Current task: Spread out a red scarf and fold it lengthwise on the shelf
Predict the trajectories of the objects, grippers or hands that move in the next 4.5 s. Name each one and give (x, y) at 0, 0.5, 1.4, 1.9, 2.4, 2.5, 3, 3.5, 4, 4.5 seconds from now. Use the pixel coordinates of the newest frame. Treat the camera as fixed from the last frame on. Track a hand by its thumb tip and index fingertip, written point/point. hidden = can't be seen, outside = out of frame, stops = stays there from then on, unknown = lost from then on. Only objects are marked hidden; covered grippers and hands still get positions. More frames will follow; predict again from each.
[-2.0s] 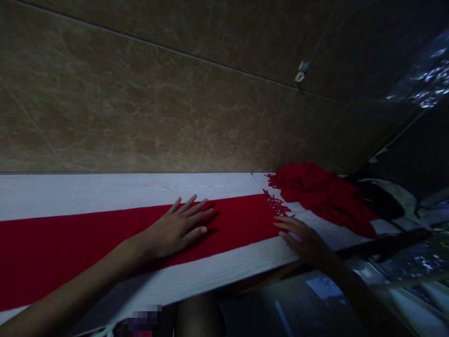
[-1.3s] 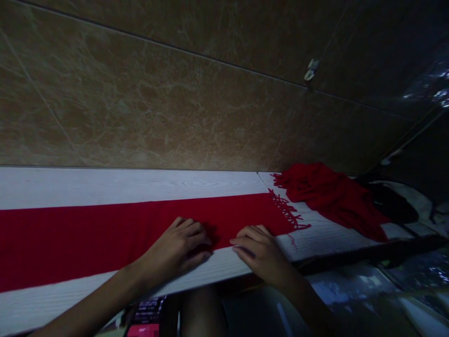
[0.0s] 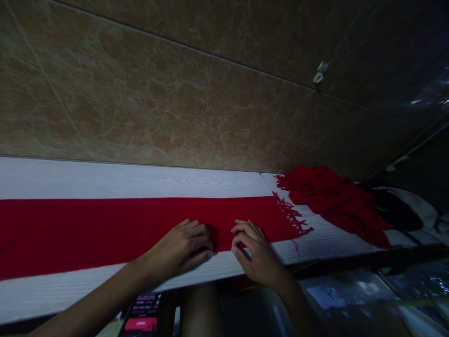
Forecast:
red fringed scarf: (116, 231) (110, 230) (99, 230) (95, 232) (95, 230) (91, 232) (94, 231) (95, 231) (127, 223) (141, 220)
left hand: (212, 252)/(211, 254) (215, 231)/(216, 202) (217, 227)/(217, 202) (220, 235)/(220, 206) (220, 225)/(221, 202) (221, 228)/(221, 204) (221, 232)/(221, 203) (220, 233)/(221, 204) (221, 217)/(219, 198) (228, 208)/(226, 199)
right hand: (235, 247)/(234, 250) (218, 230)/(220, 202) (218, 213)/(216, 199) (215, 215)/(217, 197) (224, 212)/(225, 197) (229, 213)/(232, 197) (250, 207)/(251, 196) (266, 204)/(264, 199) (271, 212)/(273, 207) (264, 197)/(273, 203)

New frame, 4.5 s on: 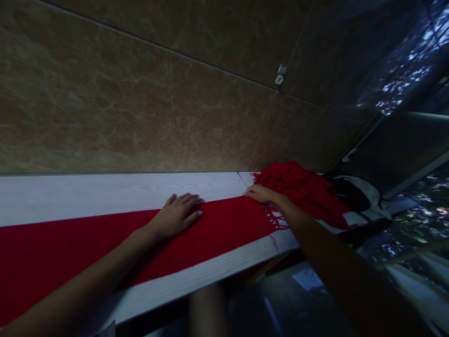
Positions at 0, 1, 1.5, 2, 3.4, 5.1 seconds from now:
red fringed scarf: (95, 242) (106, 236) (119, 237) (132, 236) (138, 234) (112, 249)
left hand: (202, 213)/(202, 203) (207, 212)/(206, 199) (242, 220)/(239, 205) (243, 222)/(239, 205) (243, 223)/(239, 205) (67, 260)/(72, 228)
right hand: (242, 197)/(250, 201) (246, 195)/(251, 198) (243, 190)/(255, 198) (269, 217)/(267, 217) (275, 226)/(265, 219) (214, 221)/(210, 206)

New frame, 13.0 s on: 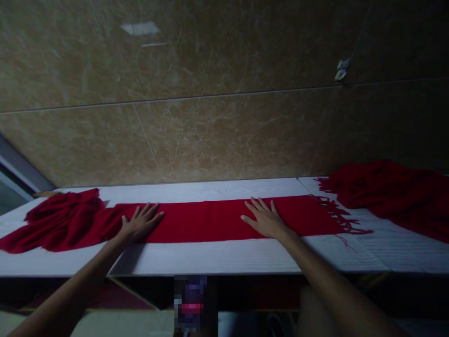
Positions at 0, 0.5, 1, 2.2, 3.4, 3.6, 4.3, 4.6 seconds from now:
left hand: (160, 220)/(163, 212) (240, 206)/(242, 202) (250, 224)/(238, 226) (255, 237)/(259, 227) (250, 241)/(254, 239) (249, 237)/(254, 241) (246, 241)/(252, 238) (244, 240)/(252, 239)

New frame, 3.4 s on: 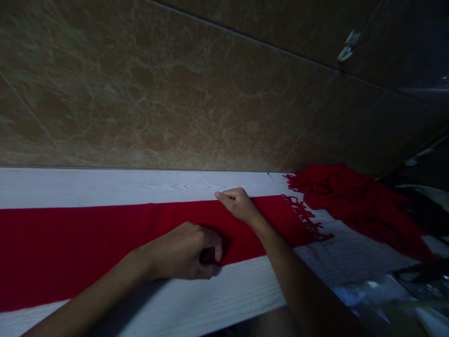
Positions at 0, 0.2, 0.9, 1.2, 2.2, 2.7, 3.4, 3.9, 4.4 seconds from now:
red fringed scarf: (98, 243) (96, 244) (85, 245) (81, 246) (92, 245) (89, 246) (84, 246) stops
left hand: (212, 269)/(218, 265) (211, 263)/(218, 267) (206, 270)/(215, 264) (203, 270)/(214, 266) (209, 271)/(214, 269) (207, 273)/(213, 277) (215, 236)/(221, 229) (219, 254)/(219, 209) (220, 249)/(224, 215)
right hand: (216, 193)/(233, 204) (216, 193)/(233, 204) (216, 193)/(233, 203) (216, 193)/(233, 202) (215, 194)/(232, 203) (214, 197)/(231, 206) (218, 194)/(234, 204) (223, 191)/(228, 200) (221, 229)/(213, 208)

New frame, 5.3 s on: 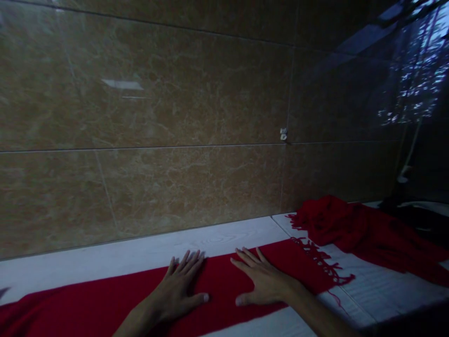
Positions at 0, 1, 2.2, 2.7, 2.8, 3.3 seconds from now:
red fringed scarf: (133, 298) (141, 292) (154, 279) (153, 283) (153, 281) (177, 275)
left hand: (208, 296)/(206, 255) (220, 300)/(219, 264) (214, 265)/(207, 270) (212, 266)/(209, 273) (212, 267)/(211, 276) (219, 258)/(215, 265)
right hand: (234, 311)/(231, 259) (228, 308)/(222, 265) (235, 246)/(245, 249) (233, 255)/(240, 257) stops

